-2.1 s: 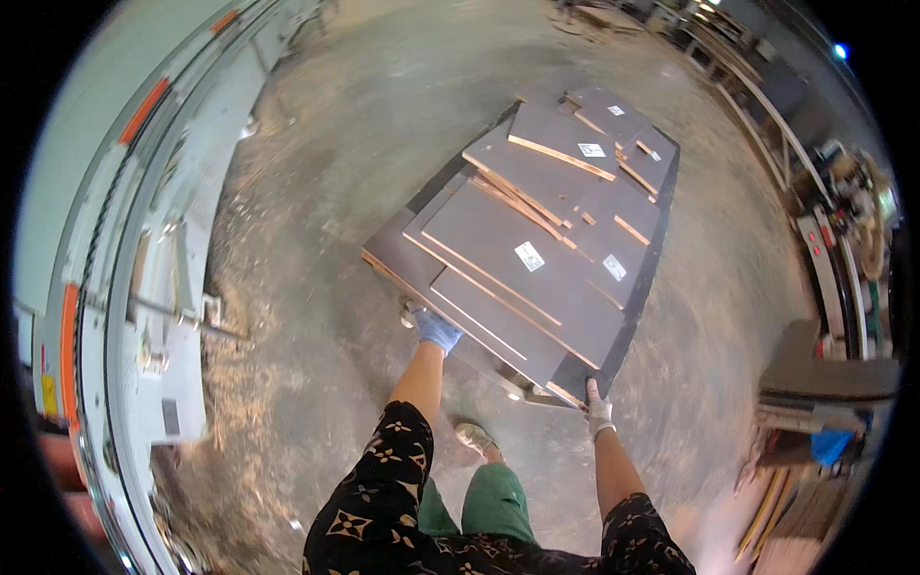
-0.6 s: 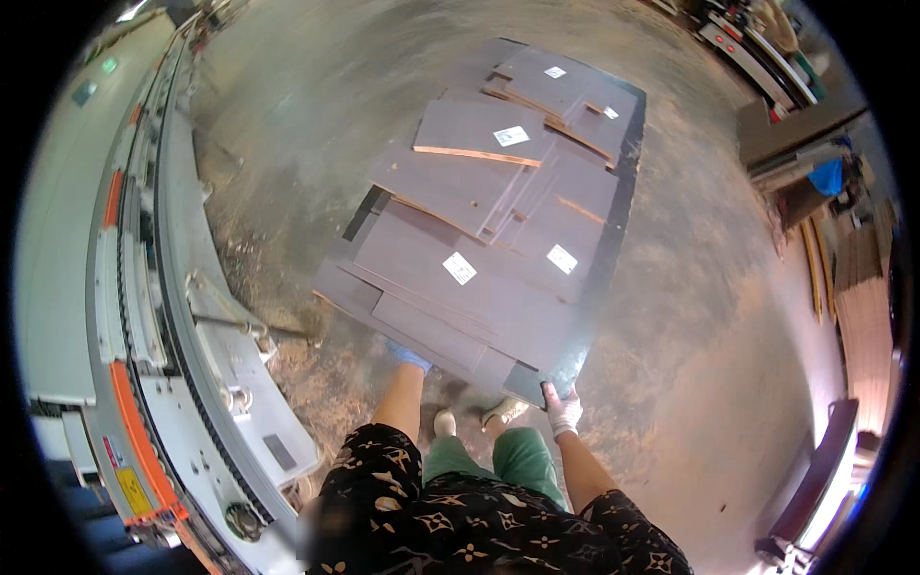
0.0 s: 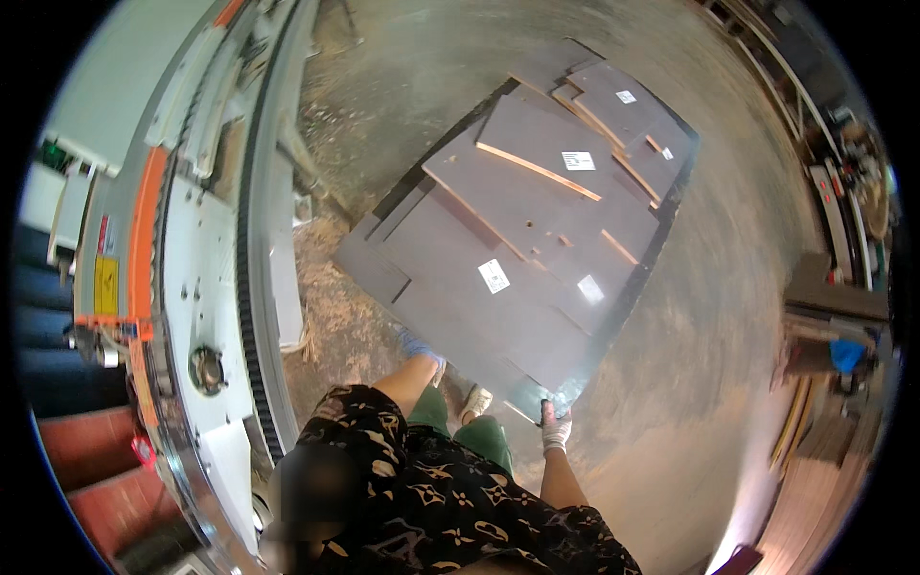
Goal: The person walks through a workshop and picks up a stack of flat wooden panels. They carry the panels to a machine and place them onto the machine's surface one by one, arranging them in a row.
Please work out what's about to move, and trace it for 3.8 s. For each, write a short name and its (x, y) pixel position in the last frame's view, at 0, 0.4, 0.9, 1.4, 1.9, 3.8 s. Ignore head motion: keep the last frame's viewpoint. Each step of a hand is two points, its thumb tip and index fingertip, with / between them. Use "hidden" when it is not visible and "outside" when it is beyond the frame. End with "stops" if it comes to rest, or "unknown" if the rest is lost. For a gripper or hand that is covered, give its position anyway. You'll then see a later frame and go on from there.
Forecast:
cart loaded with dark panels: (529, 230) (525, 239) (520, 252) (528, 266) stops
gray-brown panel with drilled holes: (503, 194) (503, 194) (503, 194) (512, 241) (457, 346) (192, 455)
small gray-brown labeled panel: (542, 147) (542, 147) (542, 147) (542, 147) (522, 234) (507, 408)
left hand: (407, 318)/(428, 306) (415, 351)/(436, 343) (461, 416)/(482, 427) (538, 317)/(530, 316) (494, 474)/(480, 448) (208, 538)/(217, 531)
right hand: (545, 402)/(556, 399) (562, 416)/(567, 414) (591, 430)/(602, 426) (641, 270)/(660, 251) (619, 324)/(608, 328) outside

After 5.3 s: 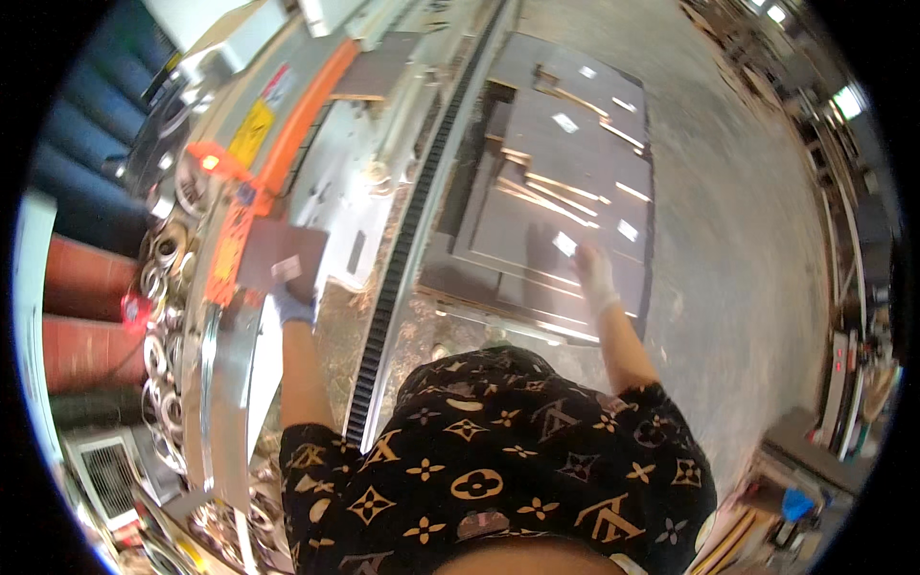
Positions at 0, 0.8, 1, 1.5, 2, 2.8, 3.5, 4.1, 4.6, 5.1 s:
small gray-brown labeled panel: (282, 259) (278, 256) (279, 256) (275, 259) (294, 205) (361, 3) (361, 3) (361, 3) (361, 3) hidden
gray-brown labeled panel with corner holes: (558, 151) (554, 146) (554, 147) (559, 177) (558, 173) (293, 316) (254, 294) (256, 286) (274, 237) outside
squarish gray-brown labeled panel: hidden hidden hidden hidden hidden (544, 166) (544, 166) (563, 157) (554, 210) (374, 262)
left hand: (279, 268)/(296, 261) (269, 275)/(284, 273) (272, 278)/(284, 275) (279, 272)/(288, 269) (295, 215)/(306, 219) (285, 376)/(290, 361) (268, 325)/(278, 309) (263, 322)/(276, 311) (279, 261)/(296, 251) (344, 319)/(360, 312)
right hand: (586, 247)/(587, 243) (554, 190)/(554, 197) (531, 174)/(518, 189) (570, 237)/(557, 245) (576, 229)/(567, 230) (332, 325)/(326, 322) (282, 288)/(282, 293) (597, 209)/(625, 212) (567, 260)/(562, 259) (464, 312)/(451, 295)

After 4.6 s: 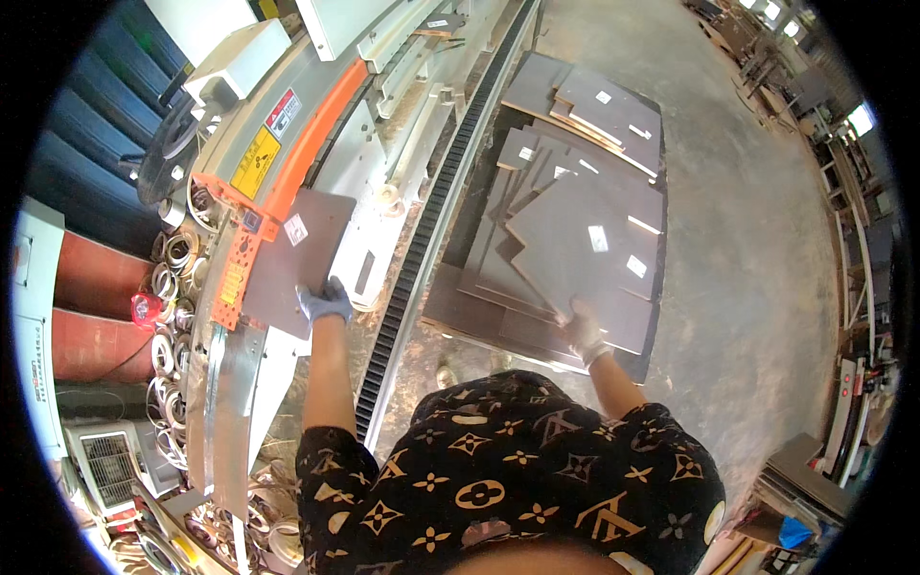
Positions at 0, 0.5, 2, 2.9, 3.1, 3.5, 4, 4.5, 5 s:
gray-brown labeled panel with corner holes: (299, 262) (437, 18) (437, 18) (437, 18) (437, 18) hidden hidden hidden hidden
squarish gray-brown labeled panel: (575, 247) (436, 306) (254, 333) (277, 292) (294, 260) (271, 232) stops
small rectangular gray-brown panel: (582, 175) (582, 175) (582, 175) (577, 195) (584, 203) (511, 248) (293, 336) (275, 298) (269, 301)
left hand: (298, 284)/(315, 275) (374, 349)/(389, 341) (299, 324)/(310, 319) (286, 311)/(302, 306) (298, 275)/(314, 273) (423, 296)/(431, 292) (327, 342)/(327, 330) (279, 300)/(285, 298) (277, 300)/(283, 298)
right hand: (581, 292)/(574, 290) (499, 347)/(482, 328) (330, 324)/(327, 319) (610, 222)/(612, 227) (614, 239)/(614, 242) (562, 305)/(560, 300) (393, 362)/(390, 344) (449, 347)/(446, 341) (443, 334)/(441, 330)

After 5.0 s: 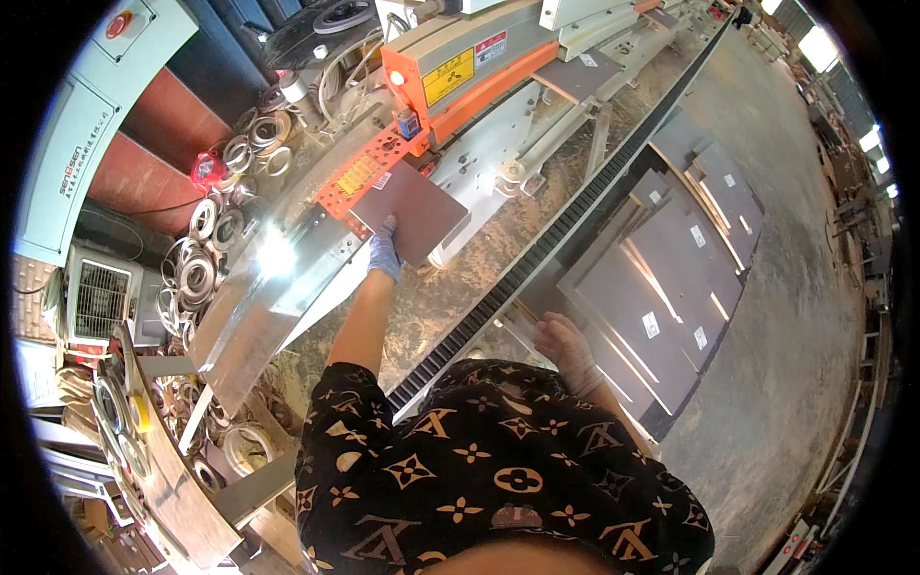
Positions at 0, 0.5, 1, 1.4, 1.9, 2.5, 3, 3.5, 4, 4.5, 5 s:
small rectangular gray-brown panel: (410, 213) (415, 205) (501, 165) (613, 131) (613, 131) (613, 131) (613, 131) hidden hidden hidden hidden
large gray-brown labeled panel: (673, 259) (673, 259) (673, 259) (694, 259) (656, 302) (394, 255) (379, 232) (430, 202) (617, 110) stops
medium gray-brown labeled panel: hidden hidden hidden hidden hidden (663, 276) (663, 276) (663, 276) (664, 266) (645, 267) (622, 299)
left hand: (391, 216)/(393, 217) (393, 213)/(396, 211) (435, 168)/(443, 176) (468, 259)/(461, 246) (541, 325)/(540, 312) (362, 283)/(367, 282) (347, 249)/(367, 245) (368, 220)/(390, 218) (422, 228)/(426, 220) (533, 340)/(524, 320) (585, 312)/(578, 311)
right hand: (556, 321)/(548, 316) (570, 322)/(563, 317) (669, 330)/(672, 329) (664, 305)/(659, 311) (626, 348)/(613, 335) (511, 326)/(500, 318) (537, 325)/(526, 319) (582, 327)/(572, 321) (673, 305)/(686, 305) (656, 296)/(679, 293) (626, 349)/(627, 343)

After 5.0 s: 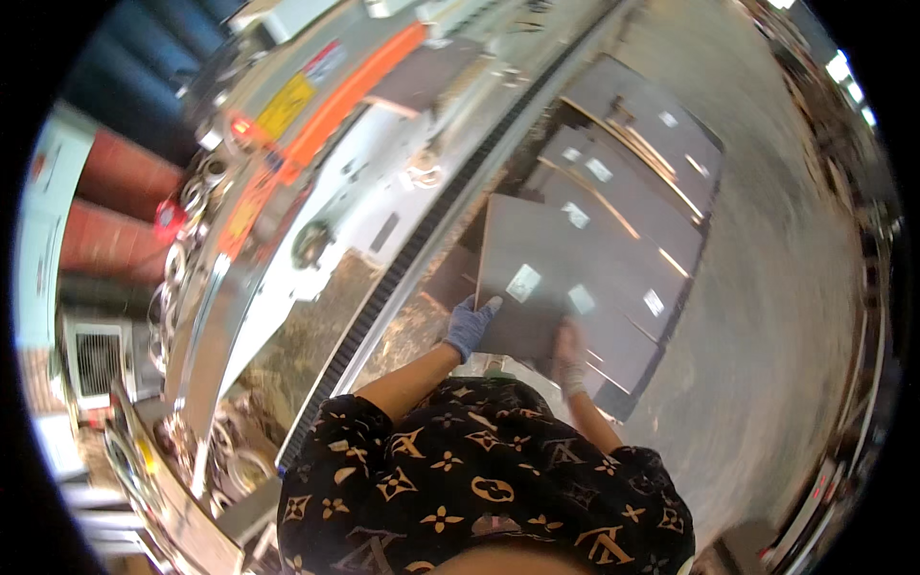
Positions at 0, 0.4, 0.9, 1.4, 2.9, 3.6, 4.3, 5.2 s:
medium gray-brown labeled panel: (525, 280) (308, 289) (289, 242) (298, 230) (371, 72) (371, 72) hidden hidden
small gray-brown panel with edge label: (566, 149) (566, 149) (566, 149) (566, 149) (456, 279) (300, 238) (322, 201) (370, 80)
long gray-brown panel with central label: (582, 302) (582, 302) (582, 302) (582, 302) (582, 302) (582, 302) (582, 302) (545, 320)
left hand: (492, 300)/(489, 299) (319, 309)/(332, 304) (291, 252)/(304, 248) (292, 244)/(308, 237) (439, 302)/(437, 293) (283, 240)/(295, 238) (304, 198)/(317, 204) (474, 295)/(468, 274)
right hand: (558, 329)/(561, 321) (541, 307)/(535, 302) (521, 316)/(518, 312) (568, 311)/(572, 308) (546, 319)/(547, 306) (493, 335)/(493, 330) (574, 337)/(590, 333) (580, 352)/(578, 351)

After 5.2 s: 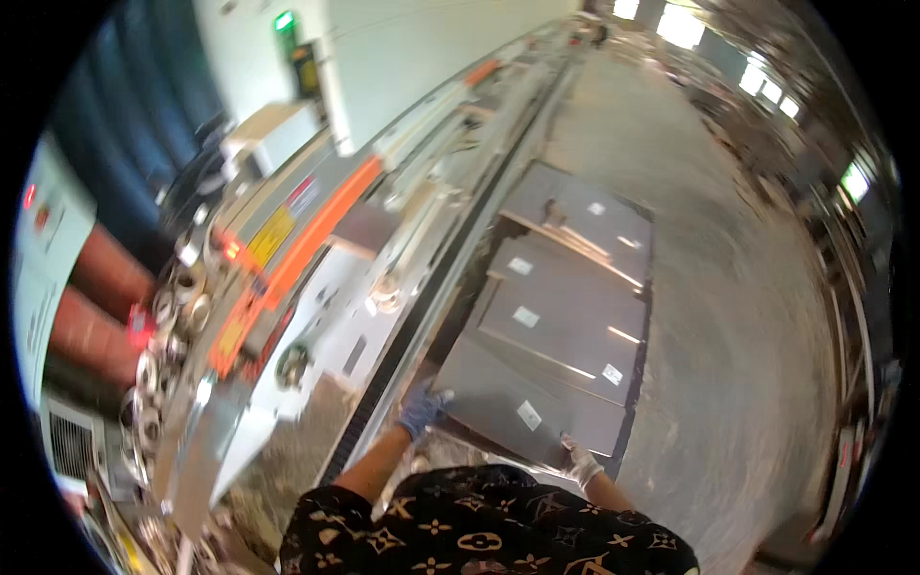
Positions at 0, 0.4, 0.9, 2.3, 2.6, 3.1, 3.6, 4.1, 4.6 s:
long gray-brown panel with central label: (520, 410) (344, 409) (298, 371) (416, 228) stops
long gray-brown panel with offset label: (549, 333) (549, 333) (549, 333) (526, 355) (509, 386) (517, 383) (323, 403) (308, 392) (304, 370)
left hand: (454, 398)/(446, 381) (316, 411)/(313, 403) (279, 371)/(283, 367) (428, 441)/(421, 432) (474, 417)/(470, 421) (493, 414)/(480, 413) (327, 420)/(330, 419) (307, 413)/(315, 410) (294, 383)/(305, 379)
right hand: (558, 434)/(557, 433) (428, 428)/(426, 423) (420, 417)/(417, 412) (559, 344)/(563, 340) (538, 394)/(542, 387) (533, 413)/(534, 408) (407, 408)/(402, 393) (450, 411)/(447, 401) (448, 406)/(445, 398)

